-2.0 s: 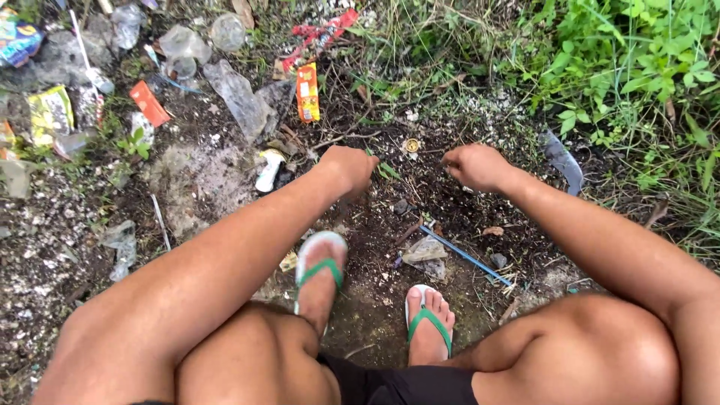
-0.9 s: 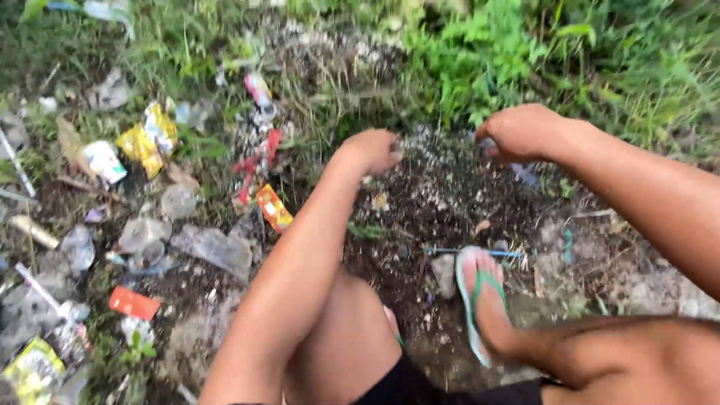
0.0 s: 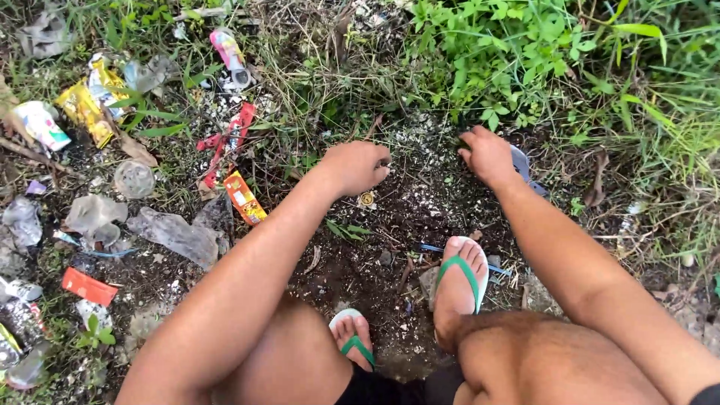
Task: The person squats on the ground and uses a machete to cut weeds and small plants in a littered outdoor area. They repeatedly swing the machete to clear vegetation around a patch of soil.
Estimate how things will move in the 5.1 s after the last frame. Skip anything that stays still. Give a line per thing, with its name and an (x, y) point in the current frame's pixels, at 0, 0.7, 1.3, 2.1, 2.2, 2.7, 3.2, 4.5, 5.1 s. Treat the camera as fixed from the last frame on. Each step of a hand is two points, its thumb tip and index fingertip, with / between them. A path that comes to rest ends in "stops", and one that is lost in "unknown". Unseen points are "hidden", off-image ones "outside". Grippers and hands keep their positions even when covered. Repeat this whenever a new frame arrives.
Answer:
left hand: (386, 173)/(389, 165) (393, 187)/(393, 183) (370, 183)/(368, 179) (377, 197)/(375, 192) (378, 196)/(375, 191) (370, 195)/(368, 190) (372, 192)/(373, 189) (361, 196)/(359, 190) (363, 194)/(361, 189)
right hand: (461, 153)/(462, 140) (451, 148)/(449, 134) (412, 172)/(413, 163) (454, 186)/(455, 170) (453, 185)/(452, 174) (452, 181)/(455, 177) (409, 143)/(406, 135) (414, 180)/(414, 168) (413, 133)/(406, 119)

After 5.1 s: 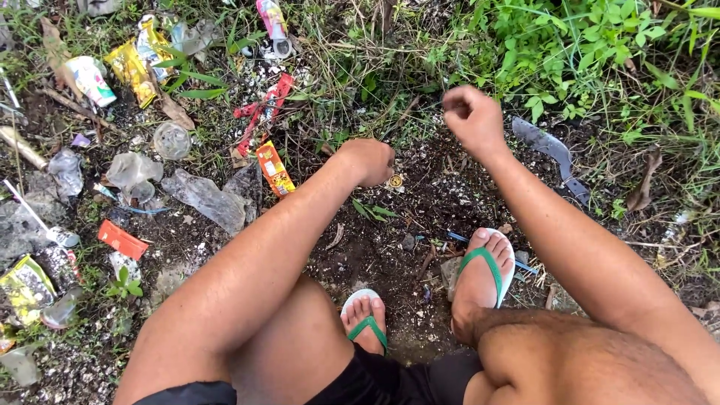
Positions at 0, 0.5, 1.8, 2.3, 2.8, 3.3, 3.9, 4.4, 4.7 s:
curved machete: (555, 151) (555, 151) (555, 151) (555, 151) (555, 151) (555, 151) (555, 151) (536, 138) (556, 171)
left hand: (391, 175)/(388, 170) (376, 172)/(373, 167) (589, 246)/(574, 236) (615, 236)/(602, 224) (576, 208)/(559, 196) (578, 225)/(563, 212) (567, 254)/(557, 241) (527, 256)/(519, 247) (528, 247)/(517, 237)
right hand: (448, 115)/(443, 100) (430, 142)/(423, 126) (654, 225)/(648, 211) (705, 236)/(700, 210) (641, 222)/(632, 211) (573, 202)/(577, 182) (598, 215)/(596, 199) (559, 201)/(564, 176) (570, 227)/(572, 216)

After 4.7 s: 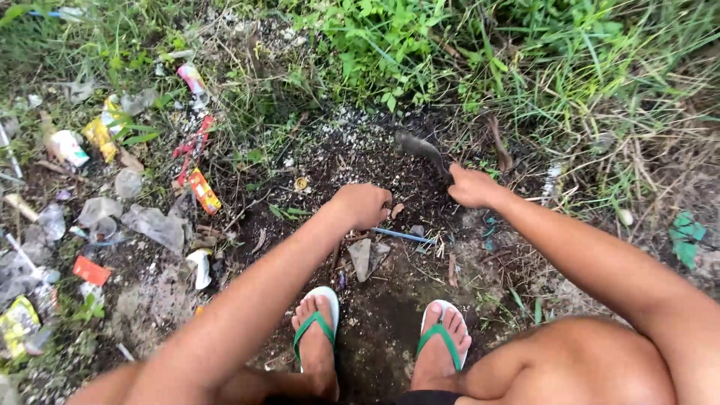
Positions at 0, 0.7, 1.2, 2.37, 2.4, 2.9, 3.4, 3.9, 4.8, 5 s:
curved machete: (425, 151) (477, 57) hidden (428, 54) (389, 89) outside (470, 26) (438, 56) (393, 104) (414, 90)
left hand: (387, 211)/(385, 207) (384, 140)/(392, 136) (336, 81)/(347, 76) (353, 106)/(359, 104) (352, 104)/(358, 102) (347, 103)/(353, 102) (351, 103)/(357, 102) (350, 106)/(357, 107) (358, 111)/(364, 112) (345, 113)/(353, 114)
right hand: (449, 196)/(455, 188) (511, 87)/(512, 110) (435, 62)/(432, 57) (426, 102)/(423, 94) (406, 118)/(401, 113) (491, 46)/(490, 36) (483, 68)/(478, 56) (461, 94)/(453, 81) (412, 125)/(406, 119) (442, 112)/(432, 101)

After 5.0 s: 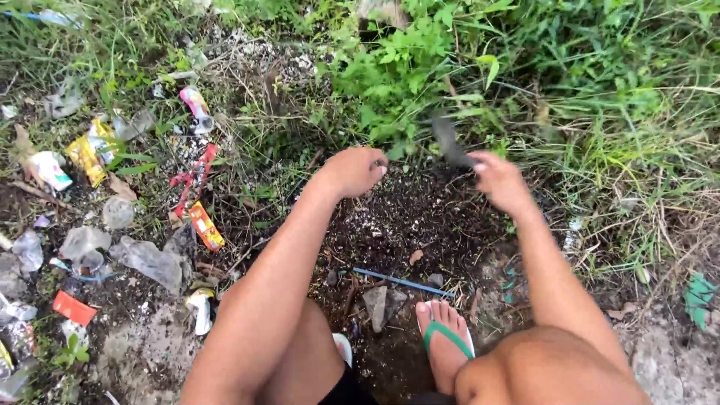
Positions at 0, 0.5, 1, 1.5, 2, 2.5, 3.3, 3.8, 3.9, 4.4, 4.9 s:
curved machete: (449, 143) (406, 164) (455, 123) (483, 111) (439, 140) (404, 189) (369, 173) (440, 170) (435, 150) (365, 207) (462, 155)
left hand: (383, 173)/(388, 170) (386, 175)/(391, 173) (382, 177)/(385, 172) (382, 173)/(387, 167) (378, 173)/(381, 172) (374, 178)/(377, 175) (332, 188)/(338, 186) (371, 196)/(377, 193) (381, 194)/(388, 187) (352, 197)/(357, 193) (360, 187)/(370, 180)
right hand: (478, 169)/(468, 155) (427, 182)/(418, 173) (460, 156)/(451, 146) (519, 151)/(508, 134) (469, 173)/(459, 157) (421, 204)/(412, 188) (401, 201)/(390, 187) (498, 177)/(492, 180) (485, 168)/(483, 174) (376, 221)/(370, 205) (504, 180)/(495, 166)

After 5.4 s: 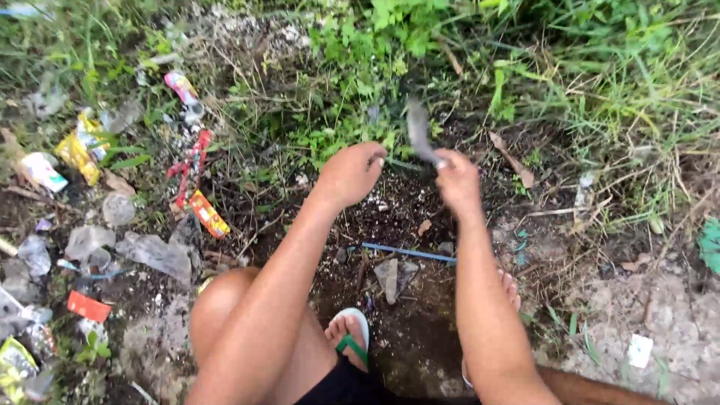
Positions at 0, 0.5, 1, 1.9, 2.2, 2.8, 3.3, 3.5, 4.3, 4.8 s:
curved machete: (420, 133) (375, 170) (400, 111) (437, 137) (443, 114) (483, 103) (491, 110) (491, 110) (448, 137) (466, 96)
left hand: (376, 162)/(384, 155) (368, 144)/(373, 137) (341, 136)/(348, 129) (368, 147)/(372, 150) (391, 144)/(394, 145) (422, 176)/(424, 162) (428, 138)/(428, 128) (433, 148)/(425, 150) (395, 148)/(398, 165) (358, 146)/(357, 130)
right hand: (442, 167)/(433, 154) (384, 174)/(377, 166) (408, 153)/(402, 141) (439, 180)/(438, 166) (472, 155)/(465, 140) (515, 143)/(510, 125) (526, 150)/(513, 131) (519, 149)/(509, 130) (480, 175)/(469, 157) (498, 139)/(490, 120)

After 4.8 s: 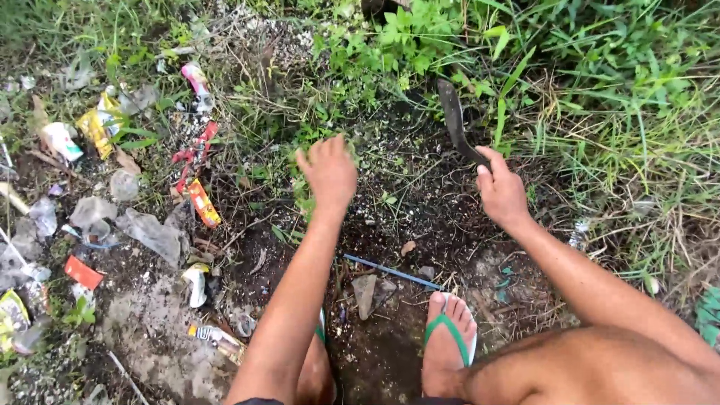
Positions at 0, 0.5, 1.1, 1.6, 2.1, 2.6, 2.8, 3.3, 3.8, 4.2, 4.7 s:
curved machete: (454, 121) (482, 165) (504, 176) (499, 189) (486, 168) (491, 177) (488, 149) (507, 109) (496, 125) (493, 160) (499, 163)
left hand: (341, 156)/(344, 141) (414, 188)/(415, 177) (454, 182)/(468, 173) (419, 146)/(419, 151) (426, 135)/(429, 133) (424, 146)/(417, 148) (421, 149)/(417, 154) (421, 167)/(415, 171) (385, 169)/(385, 169) (426, 168)/(419, 141) (426, 159)/(423, 163)
right hand: (481, 169)/(477, 149) (511, 214)/(503, 193) (530, 231)/(525, 208) (527, 239)/(520, 217) (512, 219)/(506, 199) (515, 228)/(512, 207) (517, 197)/(510, 177) (531, 171)/(526, 146) (521, 185)/(514, 162) (515, 210)/(510, 189) (523, 217)/(517, 193)

